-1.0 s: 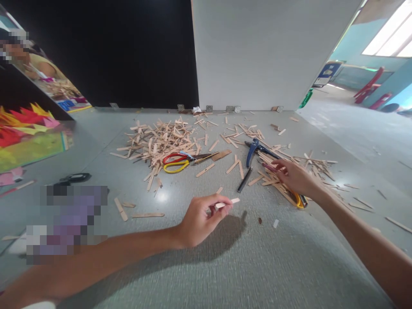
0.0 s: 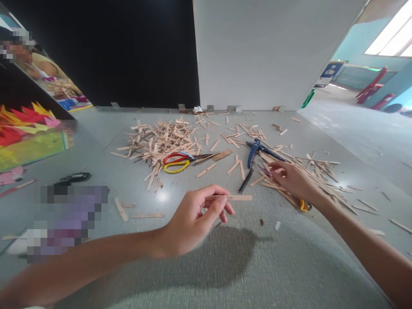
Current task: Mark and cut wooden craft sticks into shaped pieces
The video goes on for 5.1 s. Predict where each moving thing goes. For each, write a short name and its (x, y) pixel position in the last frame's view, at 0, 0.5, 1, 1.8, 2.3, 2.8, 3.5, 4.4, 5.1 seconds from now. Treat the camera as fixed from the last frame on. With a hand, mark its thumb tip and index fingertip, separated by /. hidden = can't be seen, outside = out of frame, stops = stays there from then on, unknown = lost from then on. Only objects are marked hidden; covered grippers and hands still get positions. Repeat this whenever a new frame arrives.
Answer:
red and yellow scissors: (188, 160) (188, 160) (191, 158) (219, 162) (255, 215) (269, 230) (256, 248) (256, 257) (256, 255)
wooden craft stick: (232, 197) (230, 239) hidden hidden (237, 202) (222, 185) (242, 215) (243, 221) (244, 221)
small maroon-handled knife: (267, 172) (262, 179) (258, 177) stops
left hand: (230, 198)/(233, 206) (221, 236)/(217, 247) (182, 164)/(183, 158) (211, 170)/(202, 172) (239, 203)/(228, 225) (228, 187)/(228, 197) (235, 222)/(233, 239) (239, 224)/(242, 246) (238, 226)/(241, 244)
right hand: (270, 171)/(265, 168) (268, 174)/(261, 177) (261, 180)/(257, 179) (246, 186)/(239, 183) (246, 205)/(238, 200) (285, 248)/(256, 239) (269, 291)/(236, 235) (271, 300)/(230, 233) (268, 298)/(229, 241)

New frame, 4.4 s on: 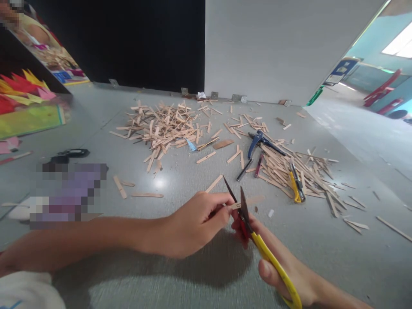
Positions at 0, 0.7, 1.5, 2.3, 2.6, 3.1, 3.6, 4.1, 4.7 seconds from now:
red and yellow scissors: (251, 233) (251, 232) (251, 232) (253, 245) (252, 245) (251, 244) (250, 242) (249, 242) (254, 237)
wooden craft stick: (240, 204) (241, 204) (240, 204) (242, 217) (242, 217) (241, 216) (240, 215) (240, 215) (241, 209)
left hand: (236, 207)/(236, 227) (235, 208)/(235, 225) (234, 210)/(235, 227) (239, 225)/(230, 243) (240, 225)/(228, 244) (239, 226)/(231, 243) (239, 223)/(229, 241) (239, 221)/(230, 240) (241, 214)/(232, 235)
right hand: (260, 272)/(225, 217) (258, 270)/(224, 223) (257, 267)/(226, 225) (246, 252)/(236, 253) (243, 250)/(237, 260) (243, 247)/(238, 260) (242, 246)/(239, 261) (243, 242)/(241, 260) (256, 266)/(233, 243)

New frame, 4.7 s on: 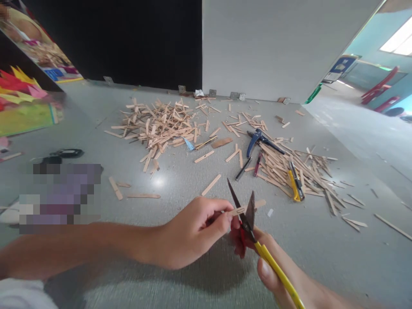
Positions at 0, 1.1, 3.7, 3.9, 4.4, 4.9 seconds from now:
red and yellow scissors: (254, 239) (253, 241) (253, 229) (254, 227) (264, 203) (262, 185)
wooden craft stick: (240, 210) (241, 213) (227, 185) (230, 186) (232, 192) (232, 199)
left hand: (240, 215)/(231, 237) (238, 219)/(239, 242) (225, 190)/(211, 206) (229, 188)/(211, 205) (224, 191)/(211, 206) (226, 199)/(211, 212)
right hand: (255, 269)/(232, 244) (255, 263)/(234, 227) (250, 236)/(241, 253) (247, 228)/(242, 246) (249, 205)/(257, 216) (260, 193)/(263, 189)

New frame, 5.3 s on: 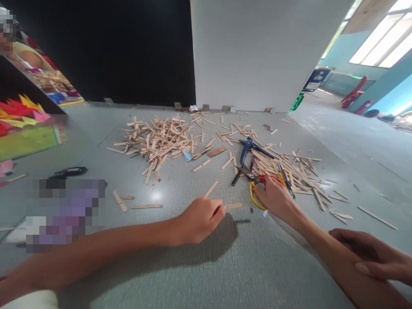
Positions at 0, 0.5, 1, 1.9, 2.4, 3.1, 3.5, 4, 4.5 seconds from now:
red and yellow scissors: (256, 181) (231, 173) (238, 189) (234, 205) (234, 206) stops
wooden craft stick: (230, 206) (217, 175) (208, 155) (214, 165) stops
left hand: (225, 205)/(213, 218) (213, 177)/(206, 190) (203, 163)/(206, 173) (204, 170)/(201, 186) (203, 170)/(202, 184) (205, 171)/(202, 186) (212, 167)/(210, 184) (218, 165)/(213, 186) (210, 179)/(215, 184)
right hand: (255, 187)/(258, 185) (229, 181)/(231, 173) (231, 193)/(229, 199) (225, 212)/(230, 217) (225, 211)/(230, 216) (224, 209)/(232, 216) (222, 214)/(237, 218) (222, 214)/(235, 219) (225, 212)/(233, 216)

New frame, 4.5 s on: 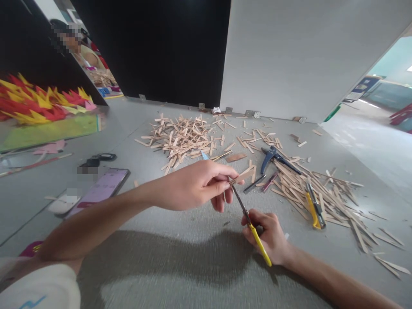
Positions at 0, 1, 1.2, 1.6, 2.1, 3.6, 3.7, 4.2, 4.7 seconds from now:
wooden craft stick: (237, 177) (237, 176) (236, 176) (225, 183) (223, 154) (240, 175) stops
left hand: (233, 189)/(238, 196) (232, 187)/(234, 195) (240, 178)/(238, 190) (242, 174)/(236, 194) (227, 152)/(227, 167) (233, 179)/(243, 175) stops
right hand: (240, 227)/(249, 233) (237, 224)/(250, 234) (234, 225)/(247, 237) (235, 224)/(248, 236) (239, 227)/(246, 230) (238, 224)/(246, 234) (237, 224)/(245, 234) (236, 225)/(243, 231) (238, 226)/(240, 229)

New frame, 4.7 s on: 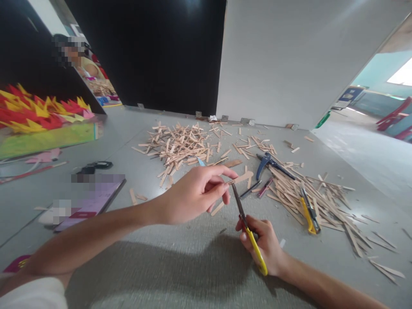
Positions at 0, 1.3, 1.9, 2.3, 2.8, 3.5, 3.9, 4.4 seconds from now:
red and yellow scissors: (247, 228) (245, 230) (245, 230) (243, 231) (244, 237) (248, 230) stops
wooden craft stick: (235, 181) (234, 181) (234, 183) (232, 184) (224, 191) (233, 185) (236, 186) (233, 180)
left hand: (230, 186)/(239, 182) (230, 182)/(233, 194) (229, 183)/(235, 193) (232, 181)/(232, 191) (242, 183)/(233, 206) (237, 186)/(238, 200) (238, 189)/(244, 205) (233, 186)/(242, 189)
right hand: (234, 232)/(237, 236) (231, 237)/(238, 240) (234, 232)/(243, 242) (231, 232)/(244, 245) (231, 233)/(242, 246) (233, 228)/(242, 238) (233, 229)/(246, 240) (236, 231)/(239, 234)

